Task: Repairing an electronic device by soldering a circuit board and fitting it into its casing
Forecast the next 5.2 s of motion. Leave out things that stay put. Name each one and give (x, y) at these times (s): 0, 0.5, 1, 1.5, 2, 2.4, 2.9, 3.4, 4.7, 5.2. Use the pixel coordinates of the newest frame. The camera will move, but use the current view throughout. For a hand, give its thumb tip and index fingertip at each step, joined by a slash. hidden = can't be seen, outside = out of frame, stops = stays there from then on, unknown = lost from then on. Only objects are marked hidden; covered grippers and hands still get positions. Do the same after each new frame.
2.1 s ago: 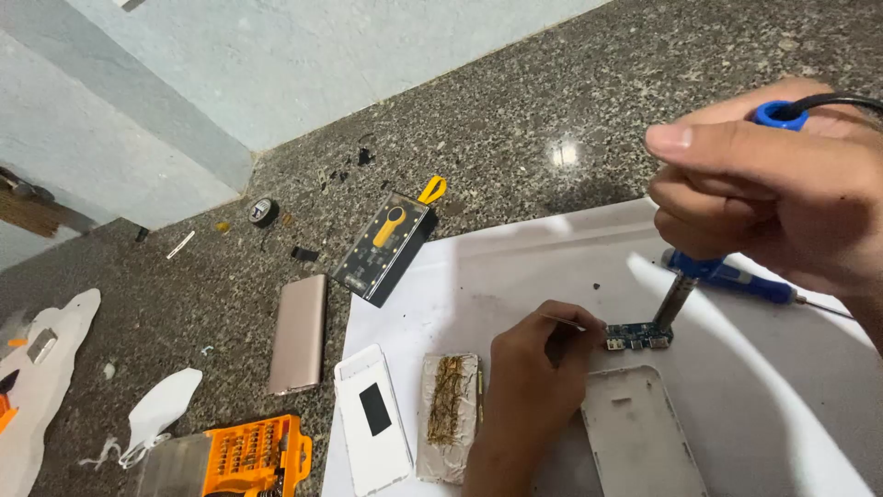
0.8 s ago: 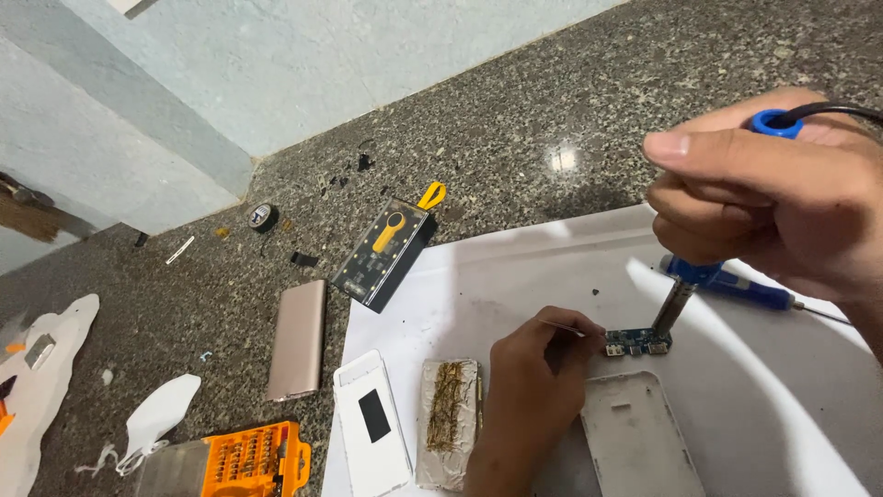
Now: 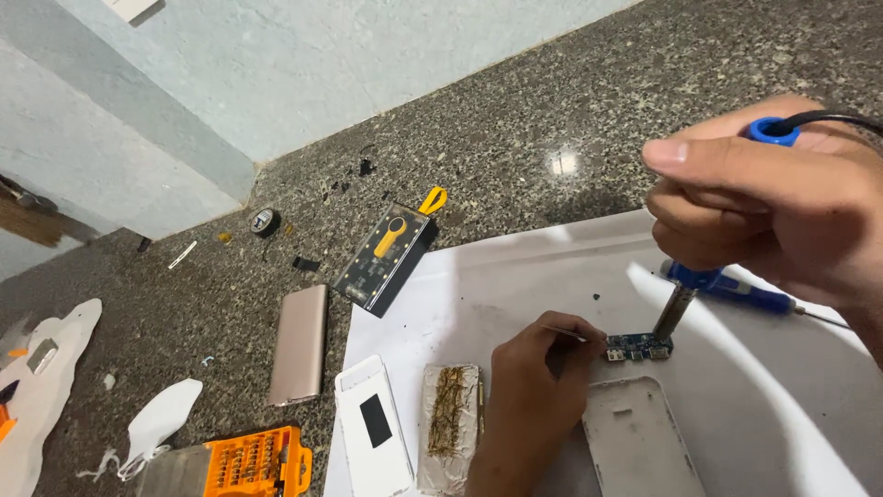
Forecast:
blue soldering iron: (697, 272) (698, 273) (697, 272) (698, 272) (698, 272) (698, 272) (698, 272) (693, 271) (697, 266) (725, 272)
right hand: (653, 152)/(770, 189) (650, 153)/(774, 188) (650, 155)/(772, 182) (650, 155)/(774, 183) (650, 152)/(774, 180) (650, 153)/(774, 181) (650, 152)/(775, 183) (645, 152)/(764, 180) (646, 154)/(753, 195) (712, 135)/(804, 209)

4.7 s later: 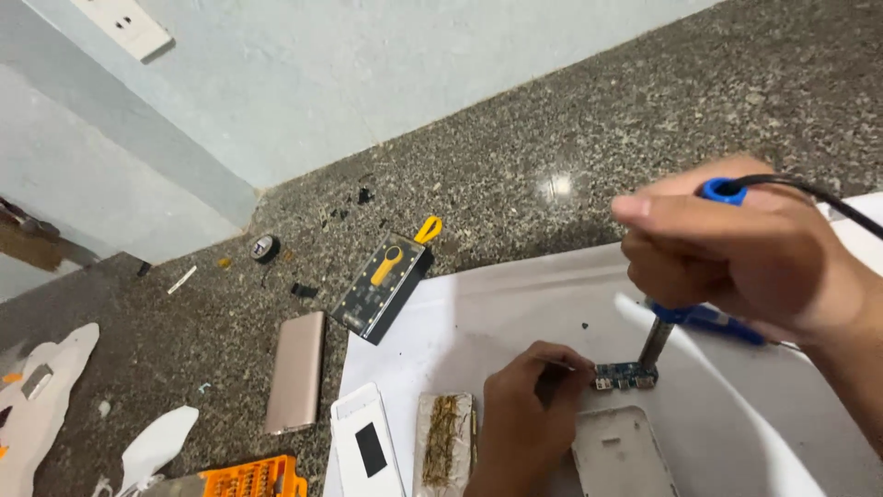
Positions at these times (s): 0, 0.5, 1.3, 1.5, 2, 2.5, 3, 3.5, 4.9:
blue soldering iron: (672, 309) (696, 317) (871, 277) (865, 306) (858, 347) (865, 353) stops
metal tweezers: (557, 363) (553, 362) (476, 313) (470, 325) (459, 336) stops
small circuit board with USB ports: (625, 376) (622, 376) (622, 385) (622, 385) (622, 385) (622, 385) (608, 373) (600, 372) (591, 413)
open white casing shell: (621, 456) (621, 456) (621, 456) (621, 456) (621, 456) (621, 456) (621, 456) (624, 478) outside
left hand: (581, 377)/(584, 369) (573, 379)/(583, 374) (512, 354)/(498, 311) (473, 359)/(471, 364) (449, 392)/(438, 366) (486, 469)/(432, 403) outside/(599, 495) outside (579, 423)/(567, 395)
right hand: (623, 206)/(719, 245) (679, 193)/(764, 260) outside outside outside/(872, 380) (673, 411)/(648, 376) (590, 387)/(594, 369) (605, 386)/(609, 353) (614, 413)/(619, 410)

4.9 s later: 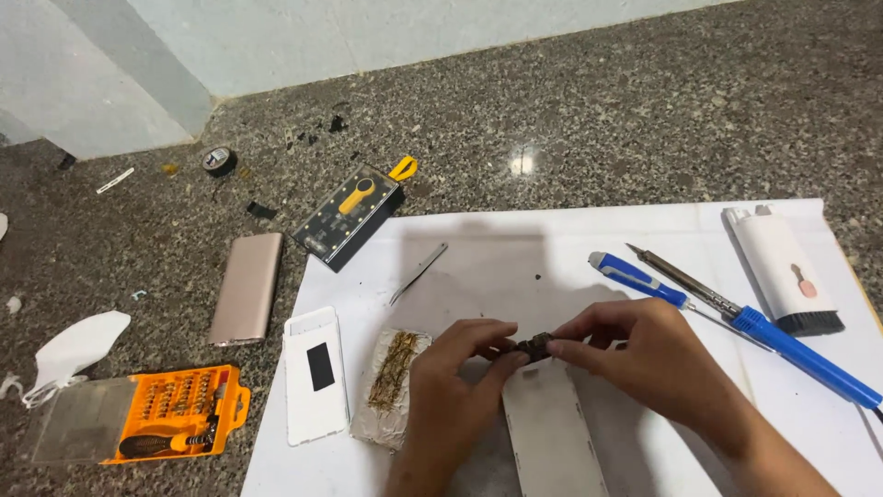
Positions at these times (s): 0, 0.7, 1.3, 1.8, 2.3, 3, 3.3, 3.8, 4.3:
left hand: (522, 355)/(516, 329) (520, 360)/(517, 352) (522, 378)/(515, 345) (517, 369)/(510, 338) (551, 364)/(516, 319) (522, 374)/(510, 332) (521, 376)/(505, 328) (517, 372)/(509, 345) (515, 369)/(511, 359)
right hand: (551, 351)/(555, 350) (551, 357)/(564, 368) (553, 354)/(559, 351) (553, 351)/(551, 347) (558, 331)/(523, 354) (558, 352)/(549, 348) (558, 355)/(553, 351) (548, 351)/(552, 350) (544, 363)/(546, 358)

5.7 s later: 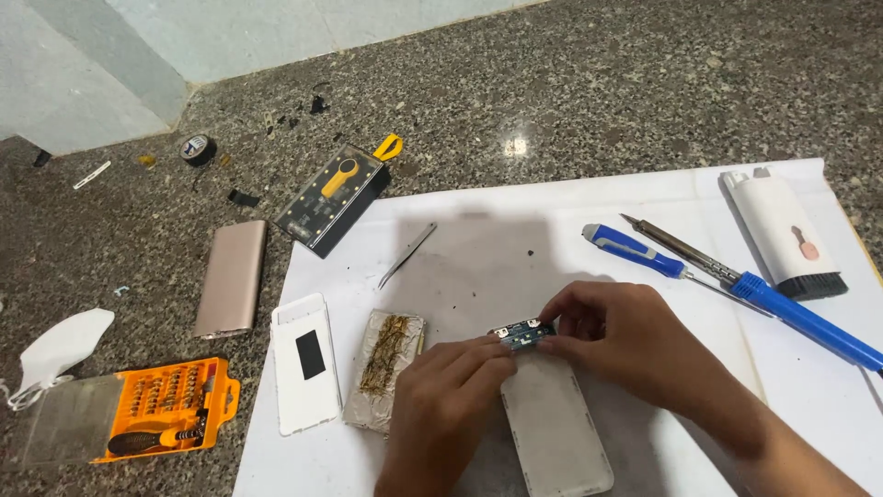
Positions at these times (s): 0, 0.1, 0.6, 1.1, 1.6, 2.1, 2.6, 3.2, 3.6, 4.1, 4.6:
left hand: (508, 359)/(511, 369) (500, 357)/(510, 369) (500, 349)/(508, 359) (496, 351)/(507, 357) (506, 353)/(502, 331) (509, 353)/(496, 321) (510, 356)/(493, 314) (511, 355)/(488, 305) (523, 350)/(511, 317) (520, 356)/(490, 300) (471, 307)/(467, 274)
right hand: (542, 346)/(545, 331) (542, 346)/(543, 331) (541, 348)/(542, 321) (541, 347)/(542, 323) (541, 348)/(543, 325) (543, 332)/(544, 326) (545, 330)/(546, 325) (559, 342)/(541, 328) (547, 336)/(547, 330) (545, 328)/(545, 321) (566, 287)/(572, 294)

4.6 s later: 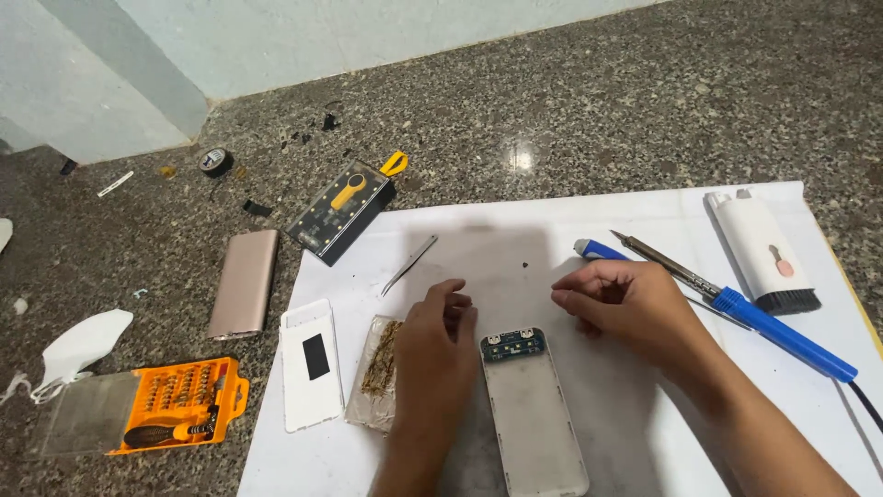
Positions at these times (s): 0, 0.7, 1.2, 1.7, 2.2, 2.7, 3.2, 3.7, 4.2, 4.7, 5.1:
small circuit board with USB ports: (513, 344) (513, 344) (530, 340) (529, 341) (524, 341) (529, 340) (530, 338) (533, 337) (525, 340) (524, 342) (533, 341)
left hand: (468, 313)/(464, 283) (497, 316)/(501, 290) (522, 338)/(537, 307) (527, 339)/(542, 307) (536, 350)/(529, 332) (539, 349)/(532, 336) (541, 346)/(533, 333) (539, 344)/(536, 334) (537, 337)/(538, 332) stops
right hand: (557, 296)/(562, 304) (563, 303)/(560, 292) (558, 313)/(554, 314) (558, 318)/(551, 322) (556, 320)/(552, 321) (557, 322)/(553, 323) (549, 342)/(552, 332) (551, 351)/(550, 338) stops

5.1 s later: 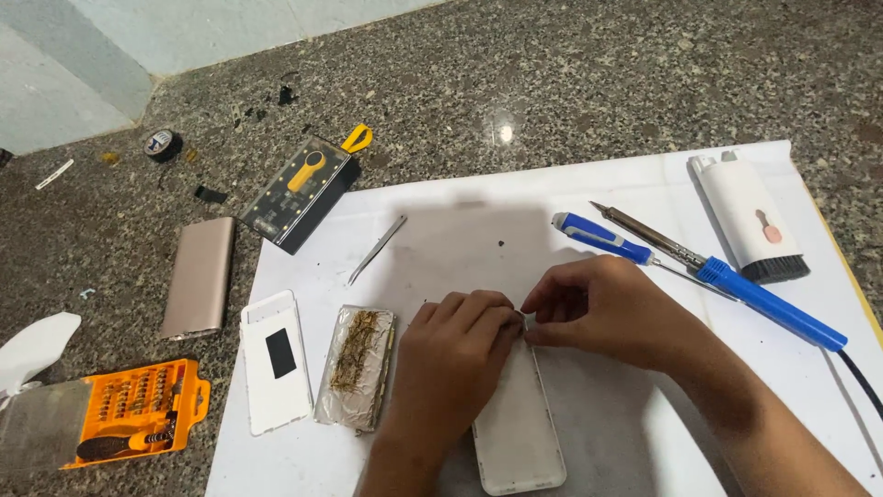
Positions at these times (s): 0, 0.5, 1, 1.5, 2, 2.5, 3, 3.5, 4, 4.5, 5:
small circuit board with USB ports: (510, 326) (505, 328) (507, 329) (488, 327) stops
left hand: (513, 322)/(513, 320) (516, 336)/(513, 317) (518, 334)/(517, 318) (512, 327)/(510, 305) (511, 323)/(509, 301) (509, 327)/(509, 301) (510, 330)/(507, 298) (510, 328)/(507, 297) (508, 327)/(509, 298) stops
right hand: (533, 338)/(530, 319) (530, 337)/(531, 322) (524, 339)/(530, 323) (531, 328)/(522, 326) (532, 329)/(519, 324) (530, 327)/(519, 323) (531, 325)/(519, 319) (528, 328)/(521, 320) (524, 327)/(521, 319) stops

